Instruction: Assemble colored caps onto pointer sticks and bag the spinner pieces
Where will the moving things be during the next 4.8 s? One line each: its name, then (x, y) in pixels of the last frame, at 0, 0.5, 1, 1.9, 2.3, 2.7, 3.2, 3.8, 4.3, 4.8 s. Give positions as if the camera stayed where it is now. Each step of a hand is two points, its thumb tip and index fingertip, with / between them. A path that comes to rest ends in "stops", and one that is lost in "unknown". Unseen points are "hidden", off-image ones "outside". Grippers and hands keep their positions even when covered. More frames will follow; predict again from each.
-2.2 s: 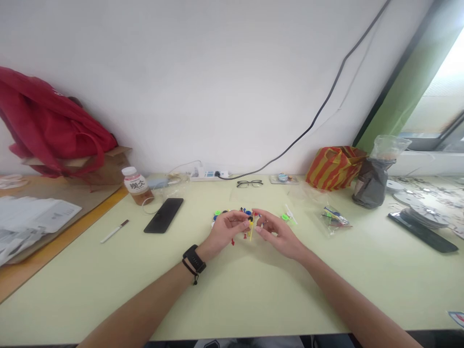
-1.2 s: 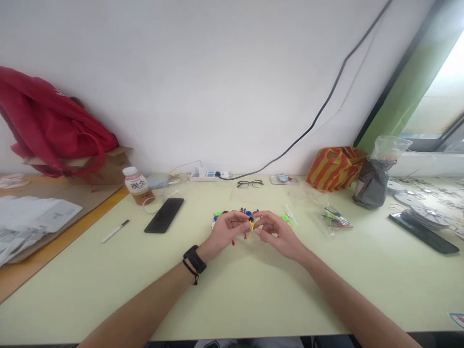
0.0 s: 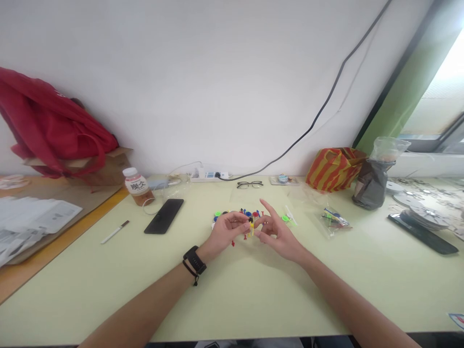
yellow pointer stick with yellow cap: (252, 228) (252, 227) (257, 226) hidden hidden hidden hidden (284, 221) stops
black round cap: hidden hidden hidden (251, 222) (256, 238) (254, 243) (249, 229) stops
black pointer stick: hidden hidden hidden (266, 226) (265, 231) (262, 235) (268, 219) (253, 229) (253, 230) (248, 233)
left hand: (251, 226)/(249, 222) (252, 227)/(249, 223) (255, 229)/(252, 227) (255, 247)/(257, 227) (256, 247)/(263, 238) (254, 249)/(255, 244) (255, 237)/(252, 228) (256, 235)/(256, 227) (256, 235)/(256, 228) (255, 237)/(255, 231)
right hand: (256, 232)/(256, 208) (255, 231)/(256, 236) (254, 232)/(257, 239) (283, 219)/(283, 220) (270, 227)/(267, 230) (270, 231)/(268, 234) (267, 219)/(269, 224) (258, 229)/(252, 226) (257, 233)/(253, 226) (257, 235)/(254, 227)

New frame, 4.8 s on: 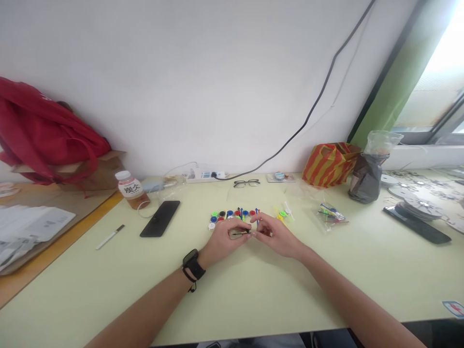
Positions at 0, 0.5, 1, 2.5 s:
right hand: (254, 234)/(251, 226) (254, 234)/(251, 226) (256, 228)/(254, 216) (253, 232)/(259, 240)

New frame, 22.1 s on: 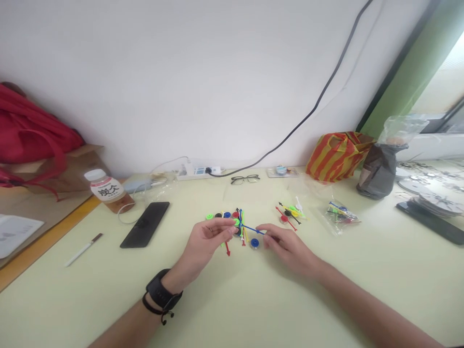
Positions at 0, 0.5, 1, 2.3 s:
blue pointer stick: (252, 229) (263, 238) (258, 240) (256, 249)
left hand: (237, 229)/(236, 223) (247, 258)/(260, 242) (244, 243)/(258, 240) (253, 258)/(255, 239)
right hand: (265, 236)/(260, 239) (260, 236)/(258, 241) (260, 241)/(257, 243) (268, 238)/(264, 226)

